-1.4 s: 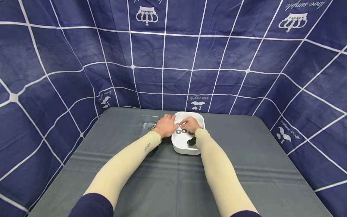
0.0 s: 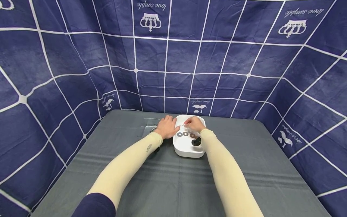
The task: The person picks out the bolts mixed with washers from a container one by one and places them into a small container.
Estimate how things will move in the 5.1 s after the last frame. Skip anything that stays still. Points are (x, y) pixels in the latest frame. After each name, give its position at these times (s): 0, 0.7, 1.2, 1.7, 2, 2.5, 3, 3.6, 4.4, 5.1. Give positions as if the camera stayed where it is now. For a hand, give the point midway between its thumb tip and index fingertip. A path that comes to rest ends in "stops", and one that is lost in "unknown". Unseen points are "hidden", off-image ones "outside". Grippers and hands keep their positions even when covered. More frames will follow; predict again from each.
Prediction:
small silver bolt: (182, 125) (182, 120) (180, 116) (175, 116) (172, 117) (166, 117) (161, 118) (154, 121) stops
left hand: (176, 123) (172, 121) (164, 119) (157, 119) (154, 119) (149, 121) (143, 122) (140, 125) stops
right hand: (183, 126) (183, 122) (179, 119) (175, 117) (172, 117) (166, 118) (161, 119) (153, 122) (152, 125) (153, 127)

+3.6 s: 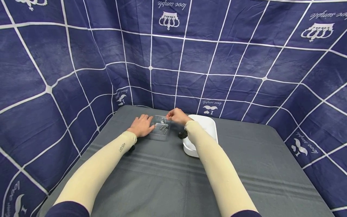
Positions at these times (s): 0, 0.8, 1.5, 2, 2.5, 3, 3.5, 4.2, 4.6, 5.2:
left hand: (151, 122) (153, 122) (153, 123) (154, 122) (155, 122) (159, 121) (165, 120) (175, 120) (179, 121) (185, 123)
right hand: (164, 120) (162, 122) (164, 124) (168, 123) (174, 121) (179, 121) (185, 121) (190, 123) (191, 124) (192, 126)

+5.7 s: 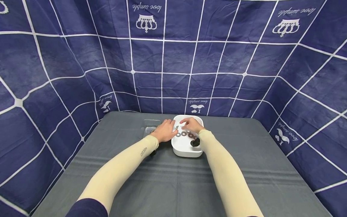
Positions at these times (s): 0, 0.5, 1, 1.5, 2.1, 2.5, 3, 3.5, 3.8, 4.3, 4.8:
small silver bolt: (177, 127) (177, 127) (177, 127) (177, 127) (178, 129) (178, 129) (180, 129) (180, 128) (182, 126) (180, 123) (176, 119)
left hand: (174, 126) (174, 127) (174, 126) (173, 126) (173, 126) (173, 126) (173, 126) (174, 126) (174, 126) (171, 125) (163, 123)
right hand: (179, 126) (178, 128) (177, 128) (177, 128) (178, 129) (179, 130) (180, 131) (181, 129) (182, 127) (181, 123) (176, 120)

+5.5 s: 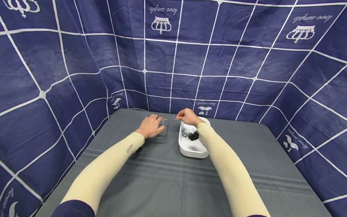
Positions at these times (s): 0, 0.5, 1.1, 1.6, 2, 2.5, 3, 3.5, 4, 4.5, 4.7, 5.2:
small silver bolt: (175, 119) (169, 119) (164, 120) (161, 122) (160, 123) (162, 123) (162, 123) (162, 123) (162, 123) hidden hidden hidden
left hand: (161, 123) (155, 124) (150, 125) (150, 125) (150, 125) (150, 125) (150, 125) (151, 124) (155, 122) (162, 121) (165, 121) (172, 121)
right hand: (175, 120) (169, 120) (164, 121) (160, 124) (160, 125) (166, 123) (173, 123) (179, 122) (185, 123) (188, 124) (189, 125) (192, 126)

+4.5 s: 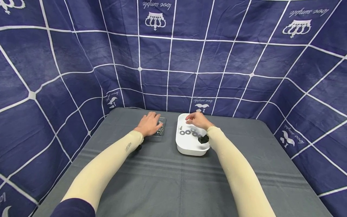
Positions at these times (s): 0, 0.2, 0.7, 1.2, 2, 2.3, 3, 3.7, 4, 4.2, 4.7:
left hand: (159, 119) (162, 120) (169, 120) (175, 122) (177, 123) stops
right hand: (185, 122) (186, 123) (189, 124) (188, 124) (188, 125) (186, 125) (183, 127) (181, 128) stops

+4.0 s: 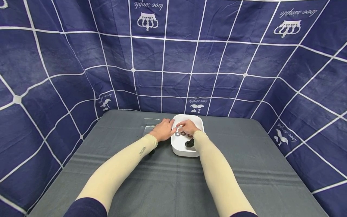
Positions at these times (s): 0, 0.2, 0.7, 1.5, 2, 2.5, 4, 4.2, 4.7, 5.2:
small silver bolt: (177, 128) (176, 128) (176, 129) (178, 129) (180, 127) (181, 121) (158, 115) (155, 115) (150, 119) (150, 122)
right hand: (176, 129) (175, 130) (175, 131) (176, 131) (180, 128) (181, 122) (159, 116) (155, 117) (150, 120) (151, 123)

